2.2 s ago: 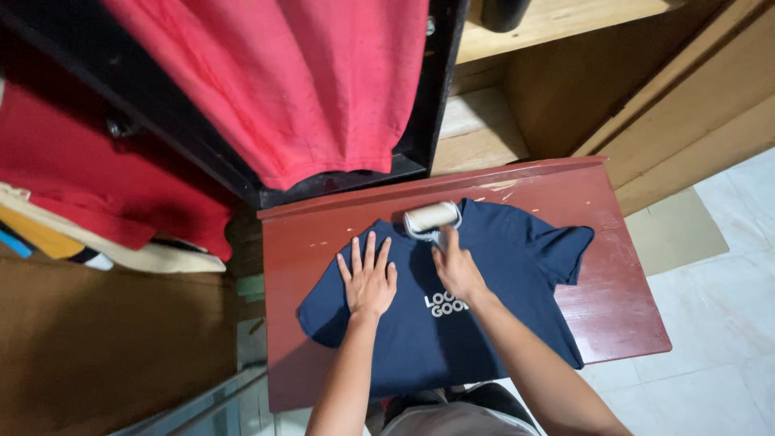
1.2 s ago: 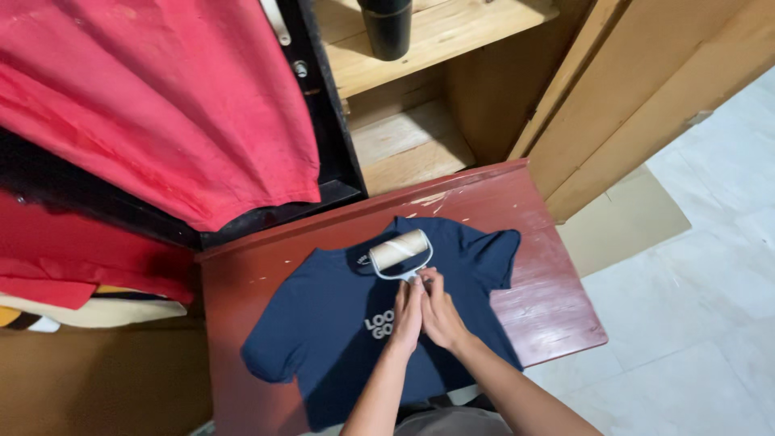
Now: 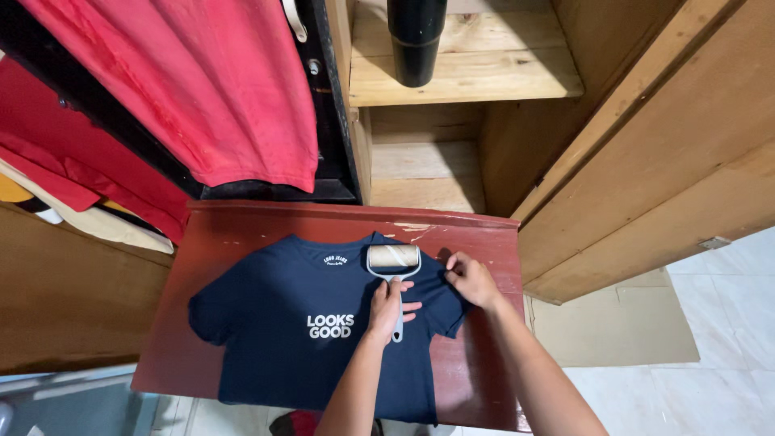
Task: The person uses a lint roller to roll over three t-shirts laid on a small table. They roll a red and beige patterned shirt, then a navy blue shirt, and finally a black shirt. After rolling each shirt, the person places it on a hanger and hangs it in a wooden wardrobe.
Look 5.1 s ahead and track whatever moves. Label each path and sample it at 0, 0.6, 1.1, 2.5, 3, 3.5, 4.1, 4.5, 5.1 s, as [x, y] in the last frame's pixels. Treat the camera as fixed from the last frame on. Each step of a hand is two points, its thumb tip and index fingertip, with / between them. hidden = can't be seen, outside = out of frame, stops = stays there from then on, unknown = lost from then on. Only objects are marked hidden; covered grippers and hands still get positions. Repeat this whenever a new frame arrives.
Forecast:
white lint roller: [394, 268] [395, 271] [421, 291] [413, 308] [414, 277] [413, 306] [413, 299] [420, 263] [424, 286]
left hand: [395, 278]/[405, 286] [398, 282]/[410, 289] [420, 301]/[428, 311] [411, 318]/[418, 329] [414, 284]/[419, 298] [412, 315]/[417, 329] [412, 309]/[419, 321] [420, 269]/[426, 281] [423, 292]/[429, 305]
right hand: [446, 275]/[450, 266] [483, 290]/[486, 282] [485, 290]/[473, 284] [431, 328]/[462, 285] [432, 331]/[462, 286] [433, 331]/[467, 288] stops

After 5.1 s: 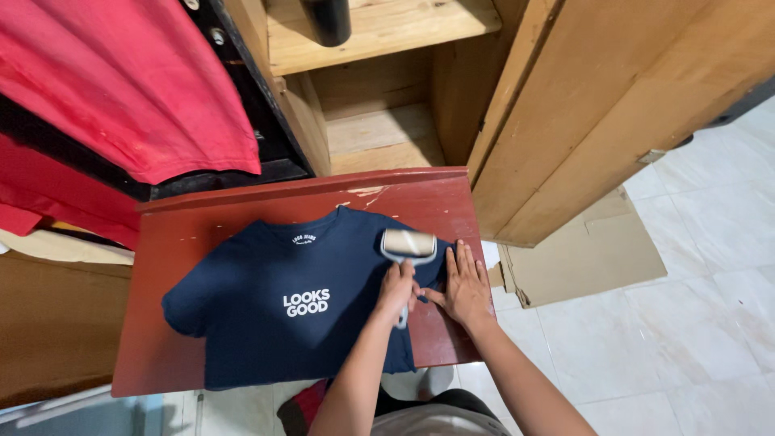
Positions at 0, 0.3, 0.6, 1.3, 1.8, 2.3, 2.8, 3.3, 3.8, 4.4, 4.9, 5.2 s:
white lint roller: [408, 253] [409, 253] [406, 274] [412, 275] [411, 257] [324, 249] [178, 236] [176, 231] [169, 230] [119, 220] [98, 205] [98, 205]
left hand: [408, 259]/[415, 271] [409, 261]/[416, 273] [407, 285]/[414, 296] [412, 284]/[419, 296] [410, 262]/[418, 273] [331, 269]/[345, 260] [179, 293]/[183, 282] [143, 295]/[154, 289] [82, 258]/[92, 253] outside outside outside
right hand: [422, 296]/[452, 247] [423, 291]/[454, 240] [424, 291]/[452, 237] [433, 286]/[454, 231] [433, 284]/[451, 237] [344, 298]/[340, 273] [232, 252]/[220, 239] [229, 246]/[218, 234] [221, 239]/[215, 224] [161, 222]/[140, 188] outside outside

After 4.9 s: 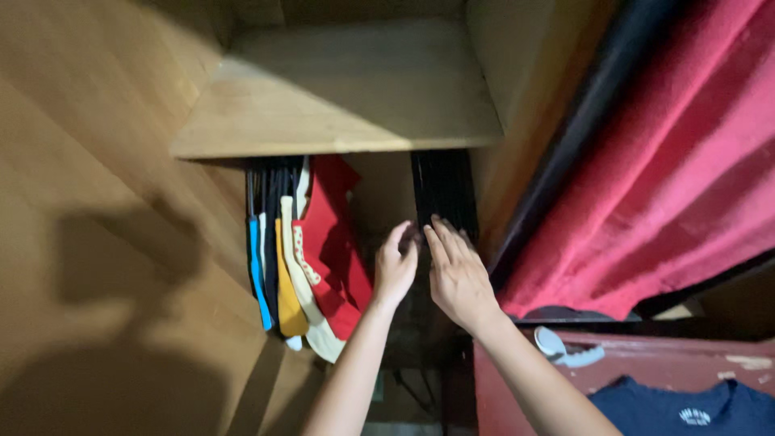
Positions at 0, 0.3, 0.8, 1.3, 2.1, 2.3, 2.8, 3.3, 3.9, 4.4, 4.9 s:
navy "LOOKS GOOD" t-shirt: [684, 413] [684, 413] [684, 413] [684, 413] [684, 413] [684, 413] [684, 413] outside outside outside outside
black plastic hanger: hidden [419, 201] [426, 201] [425, 232] outside outside outside outside [748, 388] [675, 377] [683, 388]
left hand: [415, 236]/[411, 220] [423, 232]/[420, 227] [429, 242]/[425, 236] [449, 326]/[442, 309] [563, 429]/[567, 416] outside outside/[647, 435] [616, 392]/[622, 374] [602, 351]/[585, 341] [635, 375]/[629, 373] [645, 386]/[623, 371]
right hand: [438, 266]/[431, 224] [439, 261]/[434, 219] [436, 254]/[436, 219] [436, 292]/[433, 273] outside outside outside outside outside [688, 367]/[682, 360] [690, 373]/[683, 368]

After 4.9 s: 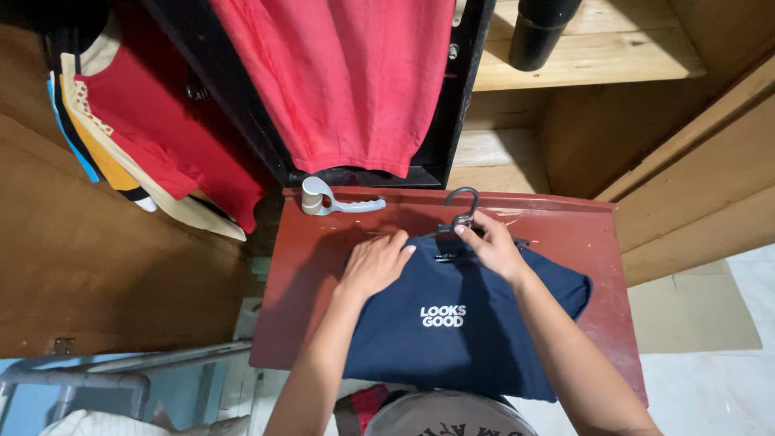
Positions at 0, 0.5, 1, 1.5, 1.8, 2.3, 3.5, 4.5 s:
navy "LOOKS GOOD" t-shirt: [443, 316] [432, 345] [418, 379] [401, 421] outside outside outside outside
black plastic hanger: [454, 242] [424, 270] [388, 308] [365, 385] [354, 409] outside outside outside
left hand: [412, 247]/[400, 238] [400, 276]/[395, 268] [366, 306]/[365, 290] [337, 387]/[331, 372] [325, 423]/[318, 409] outside outside outside
right hand: [458, 229]/[456, 226] [416, 289]/[425, 275] [422, 352]/[427, 340] [498, 396]/[497, 384] outside outside outside outside

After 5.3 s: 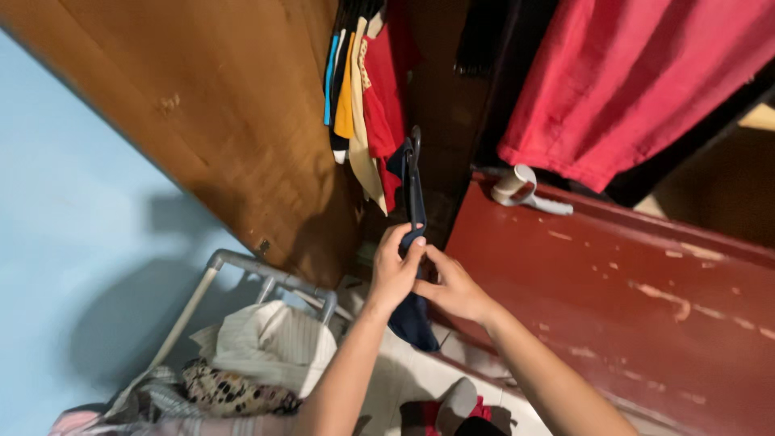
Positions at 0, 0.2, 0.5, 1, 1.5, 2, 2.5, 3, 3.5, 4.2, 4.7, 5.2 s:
navy "LOOKS GOOD" t-shirt: [411, 266] [424, 222] [427, 154] [395, 62] [367, 36] [352, 12] [342, 30] [364, 50] stops
black plastic hanger: [415, 188] [416, 158] [417, 89] [393, 12] [371, 16] outside outside outside hidden hidden hidden hidden
left hand: [421, 238]/[416, 224] [423, 205]/[418, 191] [408, 147]/[407, 134] [366, 64]/[357, 49] [357, 69]/[352, 64] [344, 64]/[342, 63] [341, 123]/[334, 122] [330, 173]/[330, 166] [302, 264]/[304, 255] outside outside outside
right hand: [413, 282]/[414, 254] [419, 245]/[415, 227] [420, 166]/[414, 152] [396, 66]/[394, 51] [364, 49]/[372, 39] [369, 84]/[372, 70] [349, 132]/[354, 122] [355, 175]/[350, 167] [326, 233]/[322, 226] [185, 422]/[186, 419] outside outside

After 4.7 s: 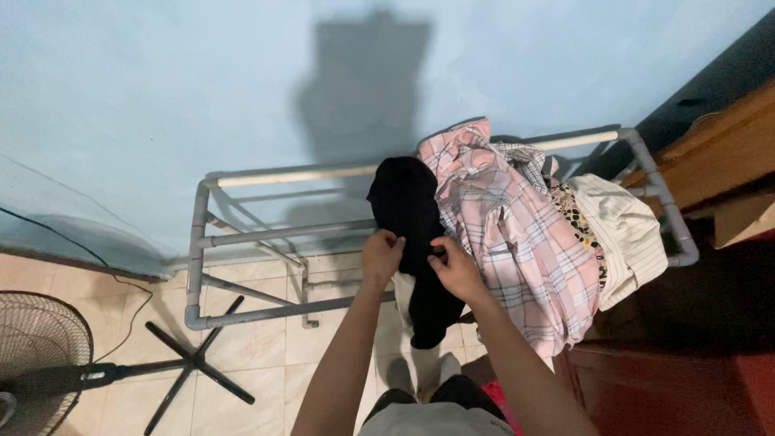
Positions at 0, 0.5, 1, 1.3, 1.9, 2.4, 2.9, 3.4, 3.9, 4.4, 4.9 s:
black t-shirt with green print: [414, 242] [405, 237] [467, 257] [515, 302] outside outside outside outside outside outside outside
left hand: [404, 238]/[396, 238] [424, 244]/[418, 241] [422, 254]/[413, 219] [459, 255]/[474, 238] [706, 382]/[701, 375] outside outside outside outside outside outside
right hand: [430, 259]/[435, 243] [417, 269]/[431, 226] [519, 246]/[512, 236] [597, 296]/[575, 284] outside outside outside outside outside outside outside

